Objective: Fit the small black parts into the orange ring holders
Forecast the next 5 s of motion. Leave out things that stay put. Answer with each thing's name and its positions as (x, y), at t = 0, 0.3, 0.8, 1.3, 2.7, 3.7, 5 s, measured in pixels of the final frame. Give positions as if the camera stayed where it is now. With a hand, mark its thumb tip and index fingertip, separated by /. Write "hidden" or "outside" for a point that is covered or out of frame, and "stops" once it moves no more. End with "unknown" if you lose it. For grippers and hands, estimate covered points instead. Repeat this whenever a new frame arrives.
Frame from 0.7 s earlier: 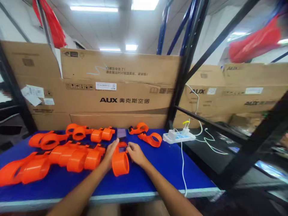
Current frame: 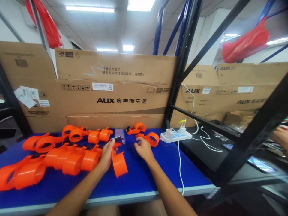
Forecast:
orange ring holder (tape dispenser): (119, 161) (121, 164) (122, 166) (124, 168) (121, 166) (121, 167) (117, 170)
left hand: (114, 139)/(115, 144) (117, 141)/(118, 145) (119, 142)/(119, 147) (123, 144)/(123, 146) (120, 142)/(122, 145) (121, 143)/(121, 145) (121, 144)/(122, 147)
right hand: (136, 143)/(135, 140) (138, 145)/(137, 141) (124, 149)/(124, 141) (126, 148)/(123, 143) (127, 152)/(123, 137) (126, 152)/(122, 139) (131, 139)/(129, 146)

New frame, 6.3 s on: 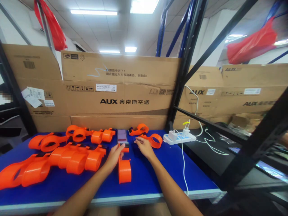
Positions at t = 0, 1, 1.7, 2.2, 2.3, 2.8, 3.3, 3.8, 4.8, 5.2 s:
orange ring holder (tape dispenser): (125, 168) (124, 168) (123, 166) (119, 162) (120, 162) (123, 169) (125, 169) (126, 169) (119, 161) (120, 165)
thin metal blade strip: hidden hidden hidden hidden hidden (123, 144) (124, 144) (125, 144) (136, 135) (123, 152)
left hand: (125, 144)/(125, 147) (125, 144)/(125, 148) (121, 141)/(122, 147) (116, 139)/(115, 147) (118, 139)/(117, 147) (125, 144)/(125, 150) (125, 144)/(126, 150) (126, 144)/(128, 146) (114, 139)/(115, 147) (118, 140)/(116, 149)
right hand: (136, 140)/(134, 137) (134, 149)/(133, 147) (130, 146)/(128, 141) (127, 149)/(127, 147) (128, 148)/(128, 147) (128, 145)/(127, 144) (129, 143)/(129, 145) (130, 143)/(129, 145) (138, 137)/(137, 139) (127, 150)/(127, 150)

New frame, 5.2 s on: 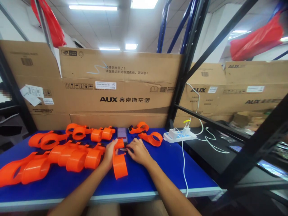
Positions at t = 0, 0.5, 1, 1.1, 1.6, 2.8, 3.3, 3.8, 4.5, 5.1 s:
orange ring holder (tape dispenser): (120, 163) (119, 157) (125, 149) (130, 143) (135, 139) (113, 137) (109, 137) stops
orange ring holder (tape dispenser): (108, 133) (108, 133) (108, 133) (108, 133) (108, 133) (103, 116) (109, 117) (115, 123) (127, 146) (125, 152)
dark blue film strip: hidden hidden hidden hidden hidden (108, 123) (115, 124) (122, 127) hidden hidden
right hand: (127, 148)/(127, 148) (124, 164)/(121, 146) (131, 148)/(126, 142) (136, 142)/(131, 137) (143, 135)/(136, 133) (116, 130)/(113, 133) (115, 130)/(115, 130) (129, 123)/(125, 122) (130, 133)/(129, 131) (130, 140)/(130, 143)

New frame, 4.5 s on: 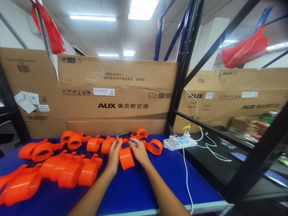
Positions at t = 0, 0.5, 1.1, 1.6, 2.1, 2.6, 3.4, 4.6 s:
orange ring holder (tape dispenser): (126, 155) (124, 162) (123, 164) (122, 164) (117, 162) (121, 165) stops
dark blue film strip: hidden hidden hidden hidden (135, 145) (138, 152) hidden hidden
left hand: (121, 140)/(122, 138) (122, 144)/(122, 142) (122, 144)/(122, 143) (119, 143)/(120, 146) (114, 140)/(117, 146) (120, 143)/(119, 150) (121, 145)/(121, 146) (122, 144)/(124, 145)
right hand: (129, 141)/(127, 139) (129, 149)/(129, 152) (128, 150)/(131, 155) (129, 149)/(130, 154) (140, 141)/(140, 137) (142, 148)/(142, 144) (127, 149)/(127, 140) (128, 152)/(124, 145)

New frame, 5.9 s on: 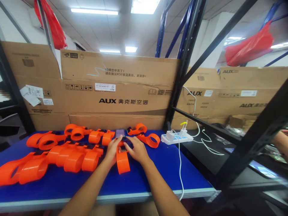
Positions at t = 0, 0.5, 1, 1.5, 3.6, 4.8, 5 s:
orange ring holder (tape dispenser): (123, 159) (123, 159) (121, 158) (122, 157) (120, 156) (112, 153) (113, 153)
left hand: (122, 136)/(121, 140) (124, 138)/(122, 140) (121, 136)/(119, 140) (122, 136)/(119, 139) (121, 136)/(120, 137) (110, 131)/(110, 138) (111, 132)/(110, 139)
right hand: (127, 143)/(125, 136) (128, 143)/(126, 136) (139, 132)/(137, 136) (136, 133)/(136, 132) (130, 136)/(128, 134) (124, 150)/(124, 151) (124, 149)/(124, 150)

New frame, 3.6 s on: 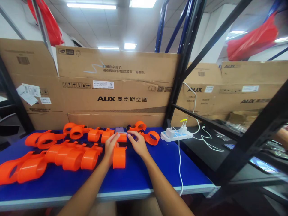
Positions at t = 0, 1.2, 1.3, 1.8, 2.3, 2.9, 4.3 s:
orange ring holder (tape dispenser): (119, 154) (111, 151) (111, 151) (116, 151) (121, 150) (132, 133) (97, 130)
orange ring holder (tape dispenser): (94, 135) (94, 135) (94, 135) (94, 135) (94, 135) (94, 135) (81, 112)
thin metal blade strip: hidden (122, 149) (122, 149) (121, 144) (120, 139) (122, 139) hidden
left hand: (119, 134)/(119, 135) (109, 129)/(109, 136) (109, 130)/(109, 137) unknown
right hand: (129, 134)/(127, 132) (124, 148)/(123, 148) (123, 147)/(123, 148) (121, 150)/(122, 151) (127, 137)/(123, 136) (132, 131)/(132, 126) (92, 130)/(100, 124)

